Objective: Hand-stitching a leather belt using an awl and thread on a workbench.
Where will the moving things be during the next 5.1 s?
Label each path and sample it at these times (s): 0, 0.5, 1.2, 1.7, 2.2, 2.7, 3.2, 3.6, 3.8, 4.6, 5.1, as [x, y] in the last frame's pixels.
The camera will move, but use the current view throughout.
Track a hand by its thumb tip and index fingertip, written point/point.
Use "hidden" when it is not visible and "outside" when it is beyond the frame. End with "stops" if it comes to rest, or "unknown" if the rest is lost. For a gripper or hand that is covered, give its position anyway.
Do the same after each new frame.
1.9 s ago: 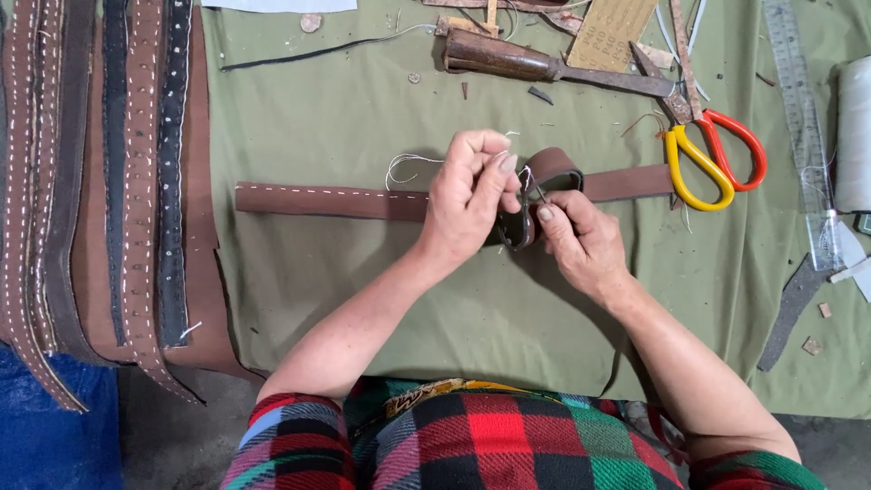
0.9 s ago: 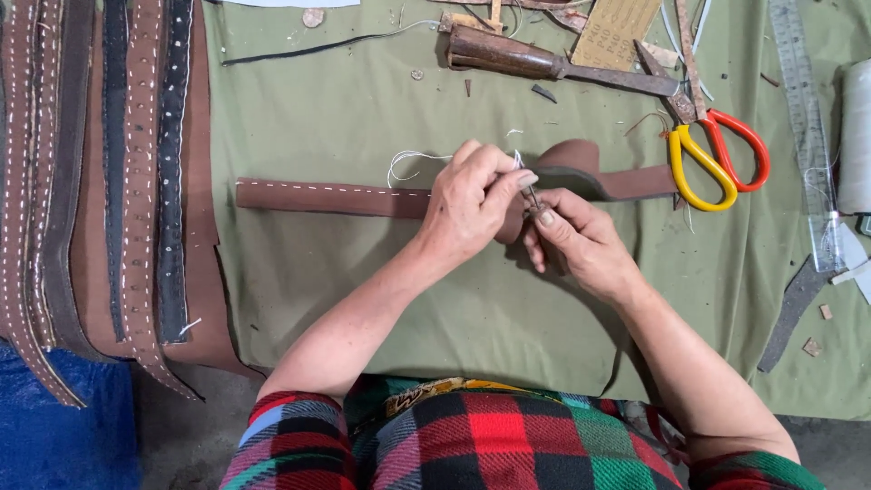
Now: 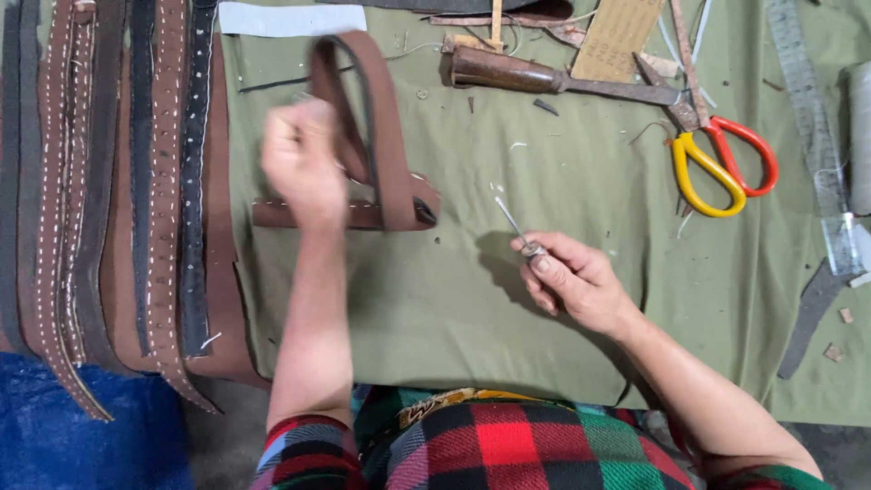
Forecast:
brown leather belt strip: [395, 184] [504, 224] [499, 229] [498, 233] [557, 212] [566, 221] [575, 228] [572, 228] [568, 226] [506, 250] [497, 254]
wooden-handled awl: [532, 249] [533, 283] [560, 238] [558, 240] [543, 247] hidden hidden hidden hidden [540, 229] [535, 238]
white stitching thread: [407, 164] [402, 152] [400, 154] [400, 154] [411, 183] [412, 186] [415, 186] [417, 189] [414, 188] [404, 184] [403, 183]
left hand: [309, 106]/[318, 122] [507, 183]/[504, 180] [516, 203]/[516, 180] [509, 197]/[517, 177] [532, 222]/[548, 215] [554, 228]/[571, 226] [558, 229]/[575, 230] [554, 232]/[569, 229] [550, 231]/[563, 218] [496, 186]/[503, 181] [493, 185]/[497, 184]
right hand: [540, 259]/[518, 246] [537, 297]/[526, 240] [551, 246]/[546, 221] [549, 248]/[544, 223] [537, 246]/[538, 225] [584, 219]/[530, 215] [594, 222]/[547, 222] [589, 220]/[550, 215] [582, 223]/[553, 198] [539, 240]/[532, 228] [527, 247]/[525, 234]

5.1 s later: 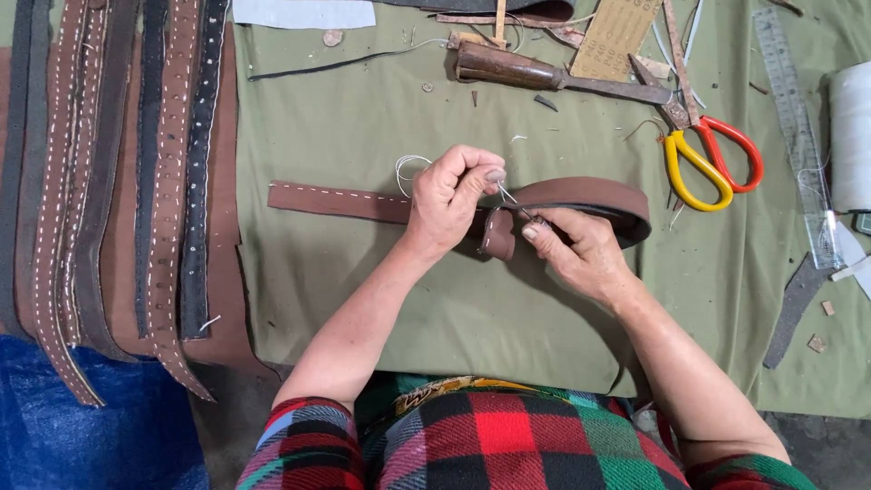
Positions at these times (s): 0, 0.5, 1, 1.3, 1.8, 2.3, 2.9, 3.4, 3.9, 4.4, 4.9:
brown leather belt strip: [498, 234] [504, 230] [503, 236] [499, 238] [503, 234] [505, 232] [506, 232] [504, 234] [505, 230] [520, 225] [514, 234]
wooden-handled awl: [535, 220] [533, 210] [531, 218] [529, 222] [533, 219] [534, 214] [531, 213] [529, 212] [532, 211] [545, 198] [533, 208]
left hand: [496, 166]/[500, 165] [504, 170]/[509, 173] [497, 164]/[503, 170] [500, 167]/[502, 171] [509, 174]/[507, 172] [511, 178]/[506, 180] [509, 175]/[504, 179] [507, 180]/[501, 183] [506, 175]/[501, 184] [507, 178]/[506, 183] [480, 156]/[484, 167]
right hand: [527, 229]/[524, 218] [535, 220]/[529, 214] [533, 225]/[522, 224] [527, 227]/[519, 224] [525, 222]/[525, 212] [528, 217]/[528, 208] [526, 216]/[526, 206] [525, 218]/[526, 209] [527, 218]/[526, 207] [544, 204]/[536, 197] [530, 217]/[526, 207]

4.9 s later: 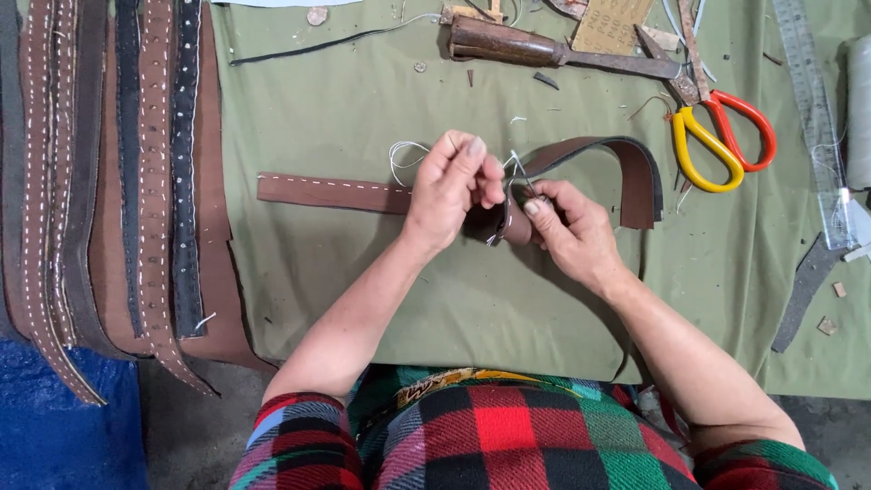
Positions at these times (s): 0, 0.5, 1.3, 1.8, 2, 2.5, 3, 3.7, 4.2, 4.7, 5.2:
brown leather belt strip: [514, 223] [512, 226] [502, 220] [501, 220] [500, 218] [498, 219] [504, 232] [499, 219] [493, 214] [483, 207] [483, 207]
wooden-handled awl: [533, 195] [533, 200] [530, 197] [532, 204] [531, 203] [532, 205] [546, 227] [526, 201] stops
left hand: [477, 142]/[482, 153] [500, 164]/[510, 177] [509, 171]/[507, 182] [513, 172]/[509, 183] [511, 172]/[508, 181] [509, 172]/[503, 182] [526, 194]/[518, 203] [510, 178]/[500, 178] [503, 164]/[495, 167] [499, 159]/[490, 163] [492, 158]/[484, 162]
right hand: [530, 204]/[527, 194] [527, 206]/[525, 195] [538, 204]/[517, 203] [532, 213]/[518, 224] [529, 204]/[520, 238] [522, 211]/[517, 200] [553, 191]/[555, 145] [532, 197]/[525, 193] [517, 211]/[522, 233] [512, 215]/[520, 244] [516, 224]/[528, 227]

